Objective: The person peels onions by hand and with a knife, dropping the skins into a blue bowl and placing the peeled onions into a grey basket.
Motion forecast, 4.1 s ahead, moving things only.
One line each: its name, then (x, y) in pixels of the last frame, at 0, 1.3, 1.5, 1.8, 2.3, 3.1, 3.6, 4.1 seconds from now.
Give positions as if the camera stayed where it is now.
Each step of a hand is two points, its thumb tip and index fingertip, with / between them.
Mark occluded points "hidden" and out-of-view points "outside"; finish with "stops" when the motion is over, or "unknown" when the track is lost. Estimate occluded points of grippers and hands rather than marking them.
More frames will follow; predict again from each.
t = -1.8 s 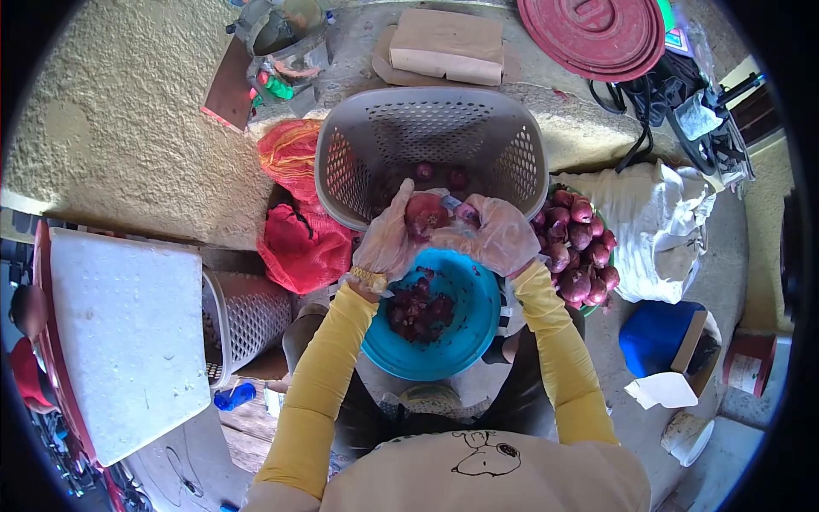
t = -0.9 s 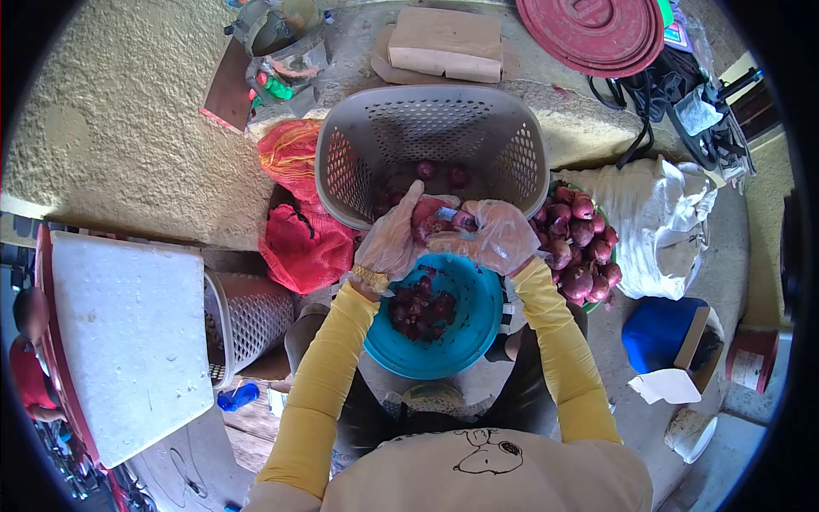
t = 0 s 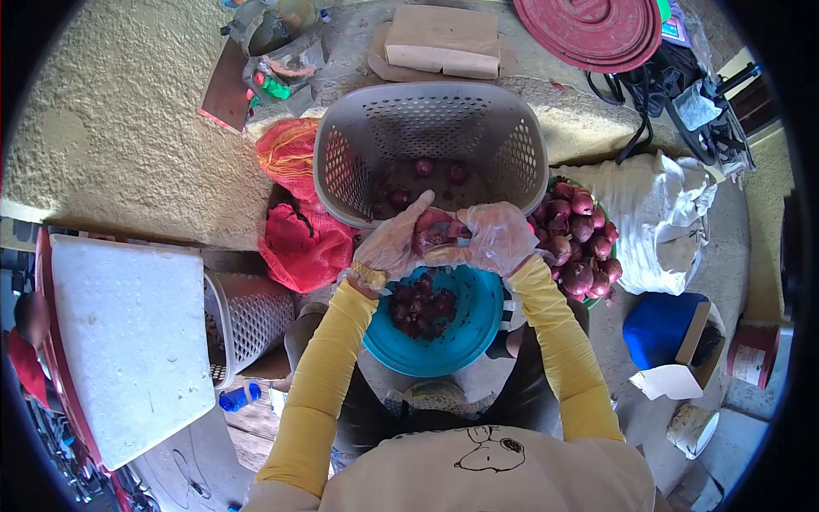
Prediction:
red onion: (434, 230) (431, 227) (427, 223) (426, 223) (426, 229) (428, 228) (418, 223) (427, 231)
left hand: (443, 249)/(437, 191) (457, 257)/(435, 202) (435, 218)/(428, 191) (423, 208)/(425, 186) (446, 252)/(432, 195) (422, 195)/(441, 197) (401, 195)/(415, 191) (430, 212)/(432, 189)
right hand: (436, 265)/(466, 228) (435, 258)/(454, 219) (424, 259)/(448, 225) (430, 253)/(450, 226) (430, 266)/(449, 219) (435, 260)/(463, 230) (414, 259)/(446, 224) (433, 262)/(460, 230)

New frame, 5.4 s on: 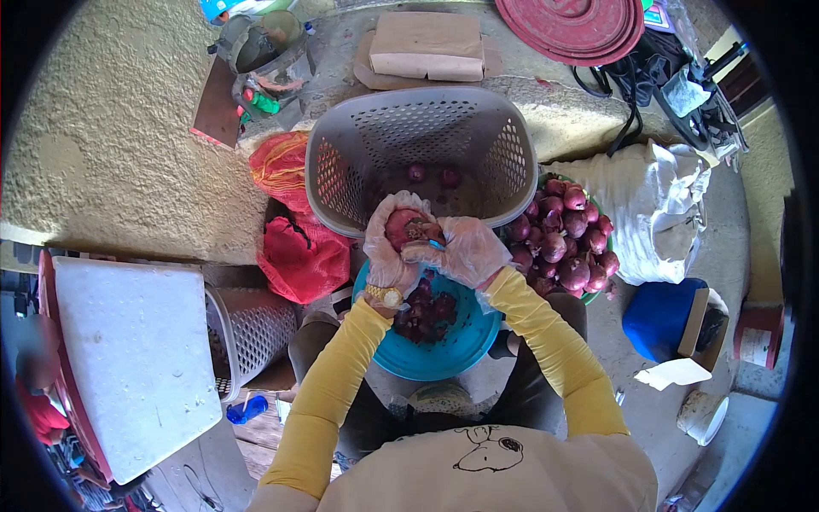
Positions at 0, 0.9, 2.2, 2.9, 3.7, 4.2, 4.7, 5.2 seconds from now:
small knife with red handle: (434, 233) (437, 232) (444, 223) (431, 234) (426, 237) (464, 245) (465, 314) (456, 268)
left hand: (387, 204)/(403, 198) (392, 204)/(407, 202) (399, 194)/(420, 192) (383, 205)/(399, 203) (376, 208)/(395, 198) (417, 230)/(420, 189) (435, 260)/(424, 212) (429, 242)/(411, 197)
right hand: (405, 258)/(429, 234) (408, 258)/(427, 238) (420, 252)/(434, 229) (398, 256)/(420, 242) (398, 246)/(414, 247) (462, 208)/(450, 253) (472, 295)/(459, 282) (449, 299)/(461, 265)

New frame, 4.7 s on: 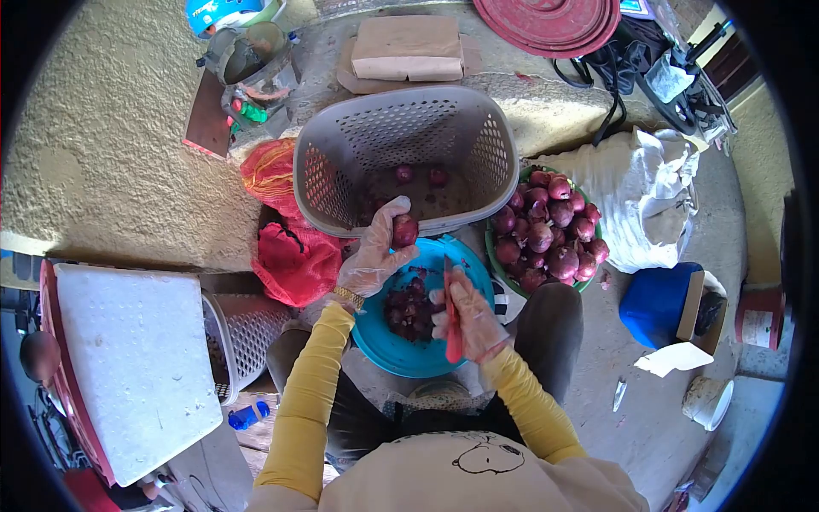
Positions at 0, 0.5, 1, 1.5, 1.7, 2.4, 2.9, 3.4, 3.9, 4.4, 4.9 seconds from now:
red onion: (403, 230) (401, 219) (401, 219) (401, 219) (401, 220) (401, 223) (401, 225) (401, 229) (397, 227) (392, 226) (363, 194)
small knife with red handle: (452, 305) (440, 260) (420, 234) (424, 231) (421, 229) (422, 232) (418, 228) (418, 236) (420, 236) (425, 269) (442, 195)
left hand: (419, 253)/(406, 207) (412, 237)/(393, 194) stops
right hand: (457, 286)/(445, 275) (435, 290)/(446, 257) (416, 268)/(433, 222) (422, 265)/(441, 222) (416, 268)/(423, 230) (430, 279)/(421, 239) (408, 282)/(433, 229) (403, 285)/(428, 246) (412, 274)/(416, 251) (417, 292)/(435, 261) (438, 174)/(422, 172)

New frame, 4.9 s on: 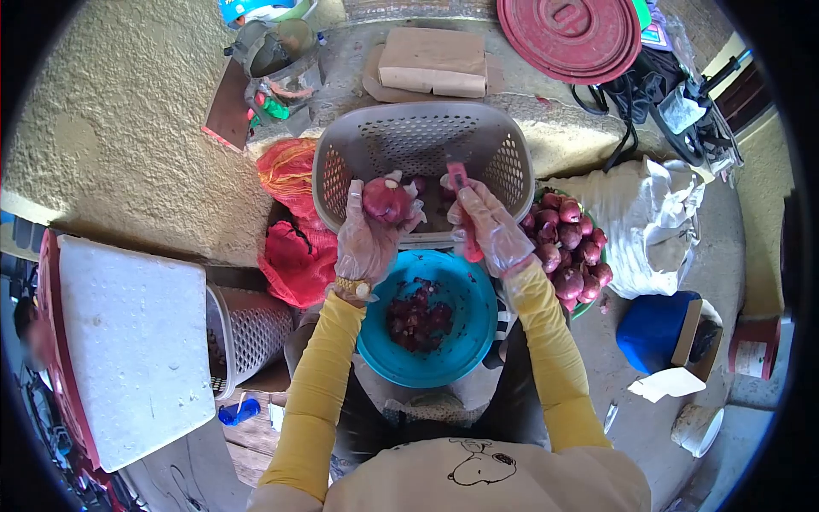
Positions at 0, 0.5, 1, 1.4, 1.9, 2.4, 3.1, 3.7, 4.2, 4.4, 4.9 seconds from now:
red onion: (386, 201) (398, 196) (413, 203) stops
small knife with red handle: (465, 209) (462, 196) (448, 206) (449, 202) (443, 207) (444, 210) (444, 211) (442, 217) (447, 209) (448, 208) (444, 221)
left hand: (351, 183)/(395, 177) (365, 176)/(401, 171) (388, 184)/(416, 177) (390, 188)/(410, 175) (382, 193)/(399, 176) (384, 188)/(402, 176) stops
right hand: (464, 188)/(446, 185) (461, 180)/(445, 178) (417, 232)/(450, 220) (414, 226)/(453, 217) (413, 236)/(451, 213) (413, 238)/(453, 219) (413, 233)/(447, 222) (413, 231)/(441, 220) (418, 223)/(450, 215) (423, 214)/(445, 217) (417, 235)/(438, 223)

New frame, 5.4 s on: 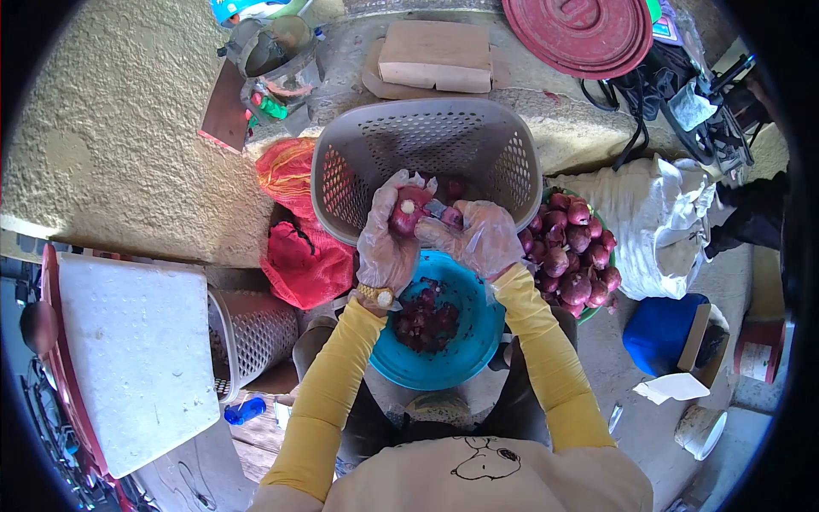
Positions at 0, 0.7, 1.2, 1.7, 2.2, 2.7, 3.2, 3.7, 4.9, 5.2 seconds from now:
red onion: (411, 211) (411, 210) (413, 211) (411, 209) (413, 209) (414, 210) (412, 209) (413, 210) (394, 208) (375, 215)
small knife with red handle: (449, 215) (451, 216) (449, 214) (451, 214) (452, 217) (449, 223) (452, 214) (453, 214) (434, 268) (429, 286)
left hand: (384, 194)/(404, 175) (386, 195)/(403, 176) (389, 195)/(404, 177) (387, 194)/(403, 176) (388, 194)/(405, 177) (388, 193)/(403, 175) (388, 195)/(404, 177) (388, 192)/(404, 175) (365, 190)/(387, 173) (348, 194)/(371, 181)
right hand: (417, 236)/(458, 229) (417, 233)/(454, 226) (417, 231)/(449, 226) (420, 230)/(456, 224) (422, 222)/(448, 223) (419, 230)/(443, 231) (419, 230)/(457, 226) (418, 228)/(455, 228) (420, 297)/(438, 263) (420, 294)/(440, 273)

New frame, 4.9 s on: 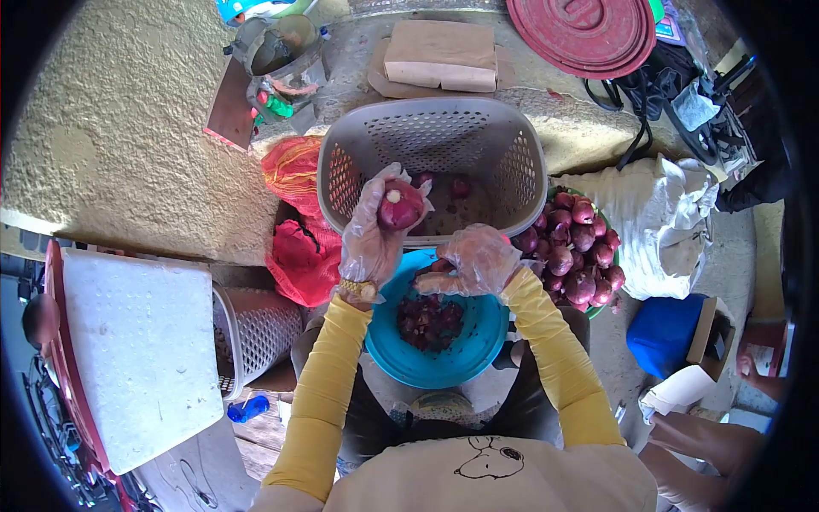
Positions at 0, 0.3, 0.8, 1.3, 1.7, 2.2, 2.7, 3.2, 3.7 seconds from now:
red onion: (401, 205) (382, 211) (402, 217) (414, 226) stops
small knife with red handle: (440, 265) (435, 283) (449, 229) (450, 232) (451, 233) (451, 237) (452, 240) (452, 229) (451, 233)
left hand: (373, 186)/(394, 170) (356, 190)/(378, 178) (378, 196)/(403, 184) (415, 209)/(428, 201) (417, 210)/(430, 203) (418, 211)/(429, 204) (411, 203)/(426, 202) (419, 212)/(424, 197) (425, 216)/(427, 200)
right hand: (426, 293)/(444, 260) (426, 291)/(446, 271) (423, 262)/(448, 231) (426, 264)/(458, 229) (428, 265)/(462, 231) (428, 263)/(458, 234) (431, 269)/(458, 235) (428, 260)/(458, 225) (428, 256)/(451, 229)

